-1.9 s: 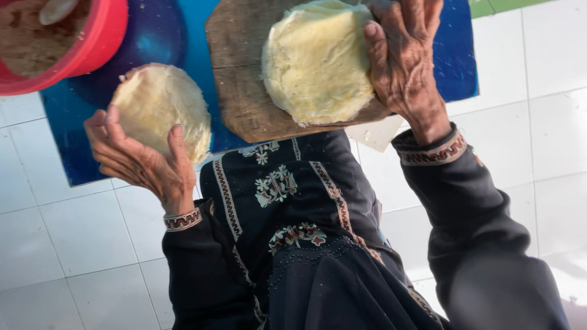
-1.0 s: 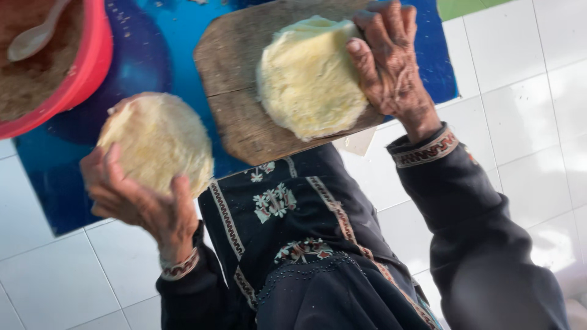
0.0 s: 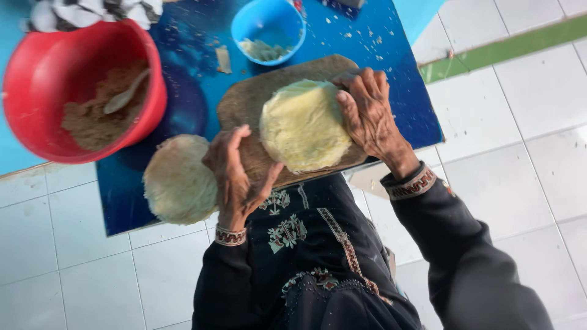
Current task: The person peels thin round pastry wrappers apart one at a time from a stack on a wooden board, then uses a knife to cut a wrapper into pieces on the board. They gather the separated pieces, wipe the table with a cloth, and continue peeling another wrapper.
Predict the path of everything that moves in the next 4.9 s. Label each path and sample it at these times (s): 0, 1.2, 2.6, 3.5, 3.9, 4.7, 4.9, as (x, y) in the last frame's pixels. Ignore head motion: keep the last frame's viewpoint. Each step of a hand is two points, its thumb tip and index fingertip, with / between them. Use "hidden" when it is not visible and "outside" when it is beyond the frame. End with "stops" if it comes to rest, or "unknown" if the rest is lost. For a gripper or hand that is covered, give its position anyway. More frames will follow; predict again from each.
yellow wrapper stack: (306, 126) (309, 125) (297, 119) (283, 102) (292, 105) (288, 119) (290, 125)
single thin pastry wrapper: hidden hidden hidden (310, 111) (314, 123) (237, 150) (235, 158)
left hand: (284, 163)/(244, 128) (302, 130)/(279, 88) (302, 153)/(289, 113) (293, 129)/(291, 118) (286, 126)/(286, 117) (226, 165)/(224, 152) (223, 175)/(222, 161)
right hand: (339, 94)/(336, 83) (317, 114)/(320, 81) (322, 143)/(320, 130) (335, 96)/(335, 97) (338, 83)/(343, 99) (306, 137)/(296, 119) (291, 148)/(288, 132)

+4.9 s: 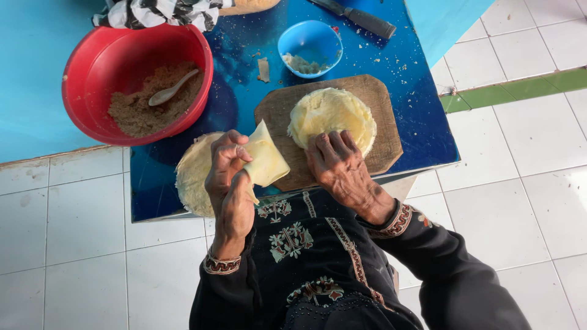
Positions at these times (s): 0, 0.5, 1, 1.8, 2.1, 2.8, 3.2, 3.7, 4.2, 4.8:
yellow wrapper stack: (333, 124) (333, 124) (333, 124) (333, 124) (333, 124) (333, 124) (333, 124) (333, 124) (334, 132) (338, 142)
single thin pastry wrapper: (262, 159) (324, 144) (330, 128) (325, 129) (326, 130) hidden hidden hidden hidden hidden
wooden cutting board: (328, 132) (328, 132) (328, 132) (328, 132) (328, 132) (328, 132) (328, 132) (337, 141) (326, 134) (332, 143)
dark-handled knife: (348, 13) (348, 13) (348, 13) (348, 13) (348, 13) (348, 13) (352, 15) (426, 98) (423, 101) (387, 141)
left hand: (248, 175)/(249, 161) (292, 144)/(301, 138) (321, 128)/(312, 102) (309, 144)/(302, 96) (307, 147)/(275, 101) (320, 155)/(282, 107) (319, 153)/(281, 110) (315, 143)/(286, 105) (306, 141)/(273, 110) (340, 205)/(298, 147)
right hand: (311, 157)/(310, 142) (351, 125)/(341, 117) (343, 106)/(341, 91) (343, 107)/(348, 87) (346, 111)/(349, 95) (366, 55)/(367, 32) (363, 43)/(370, 24) (433, 147)/(425, 141) (414, 148)/(415, 135) (395, 184)/(395, 163)

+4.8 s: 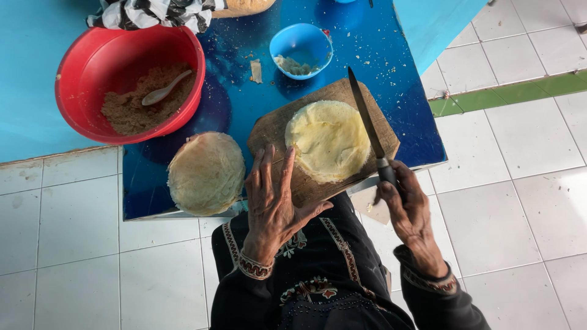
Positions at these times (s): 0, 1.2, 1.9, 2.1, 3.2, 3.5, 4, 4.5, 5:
dark-handled knife: (373, 139) (342, 147) (331, 151) (332, 150) (334, 152) (331, 152) (352, 154) (348, 140) (339, 118)
left hand: (332, 205)/(290, 147) (330, 207)/(294, 156) (318, 201)/(285, 150) (329, 182)/(306, 137) (318, 161)/(298, 124) (331, 171)/(313, 133) stops
right hand: (386, 184)/(386, 163) (363, 193)/(363, 155) (344, 202)/(343, 163) (345, 199)/(345, 162) (347, 198)/(350, 162) (341, 201)/(345, 163) (363, 205)/(369, 171) (356, 167)/(354, 144) (357, 160)/(358, 144)

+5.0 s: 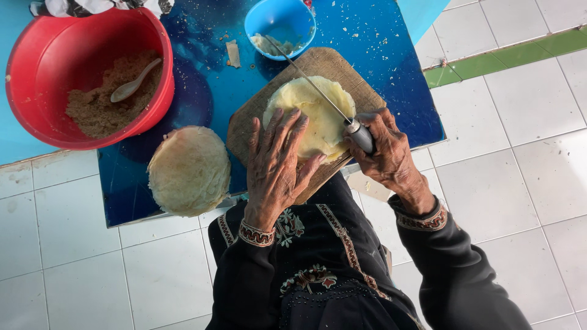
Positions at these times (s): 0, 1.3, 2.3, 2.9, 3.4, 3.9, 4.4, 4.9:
dark-handled knife: (328, 101) (334, 139) (329, 139) (325, 134) (327, 134) (326, 130) (327, 130) (334, 142)
left hand: (321, 157)/(303, 115) (326, 154)/(300, 114) (331, 165)/(304, 117) (309, 126)/(298, 101) (311, 129)/(298, 97) (315, 129)/(301, 98) stops
right hand: (351, 143)/(351, 126) (353, 183)/(352, 152) (350, 179)/(343, 142) (341, 178)/(337, 143) (343, 177)/(340, 141) (345, 173)/(337, 134) (346, 171)/(338, 134) (351, 180)/(342, 143)

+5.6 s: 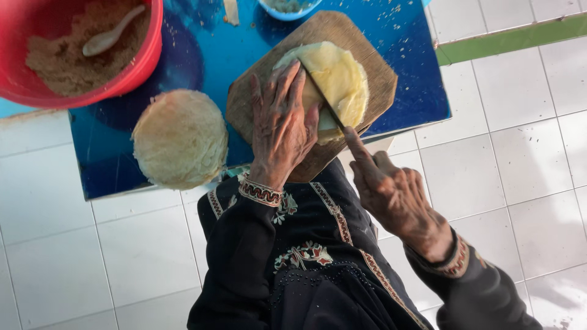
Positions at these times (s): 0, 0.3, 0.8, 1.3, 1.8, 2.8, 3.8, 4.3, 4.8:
dark-handled knife: (337, 120) (332, 113) (337, 120) (338, 129) (342, 129) (342, 126) (337, 117) (341, 105) (331, 102)
right hand: (353, 162)/(347, 124) (348, 158)/(342, 118) (351, 165)/(348, 126) (356, 181)/(355, 144) (361, 191)/(362, 156) (358, 180)/(359, 144) (350, 162)/(348, 126) (360, 150)/(365, 119) (344, 143)/(343, 107)

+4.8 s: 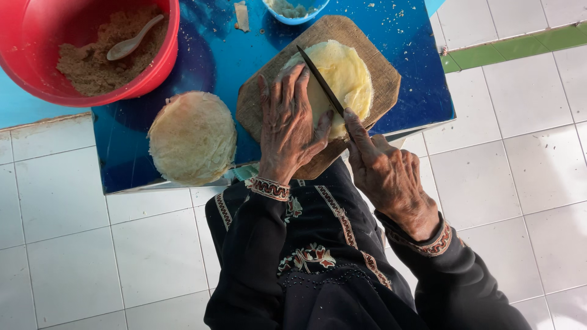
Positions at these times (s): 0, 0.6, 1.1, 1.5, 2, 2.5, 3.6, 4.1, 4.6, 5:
half-round stack of wrappers: hidden hidden hidden hidden (295, 101) (292, 100) (268, 115) (270, 119) (279, 130) (286, 125)
dark-handled knife: (337, 105) (334, 106) (346, 138) (380, 192) (368, 155) (358, 136) (336, 106) (339, 105) (327, 118) (314, 142)
left hand: (332, 114)/(304, 70) (329, 117)/(304, 70) (324, 119)/(301, 70) (321, 115)/(295, 69) (295, 93)/(276, 68) (296, 89)/(279, 72) (255, 97)/(249, 79) (255, 119)/(230, 115) (271, 139)/(223, 122) (262, 148)/(230, 136)
right hand: (350, 144)/(349, 109) (348, 149)/(344, 112) (369, 203)/(369, 167) (402, 237)/(398, 217) (384, 200)/(387, 172) (374, 184)/(377, 148) (357, 142)/(352, 111) (357, 140)/(354, 111) (356, 163)/(351, 128) (346, 183)/(335, 147)

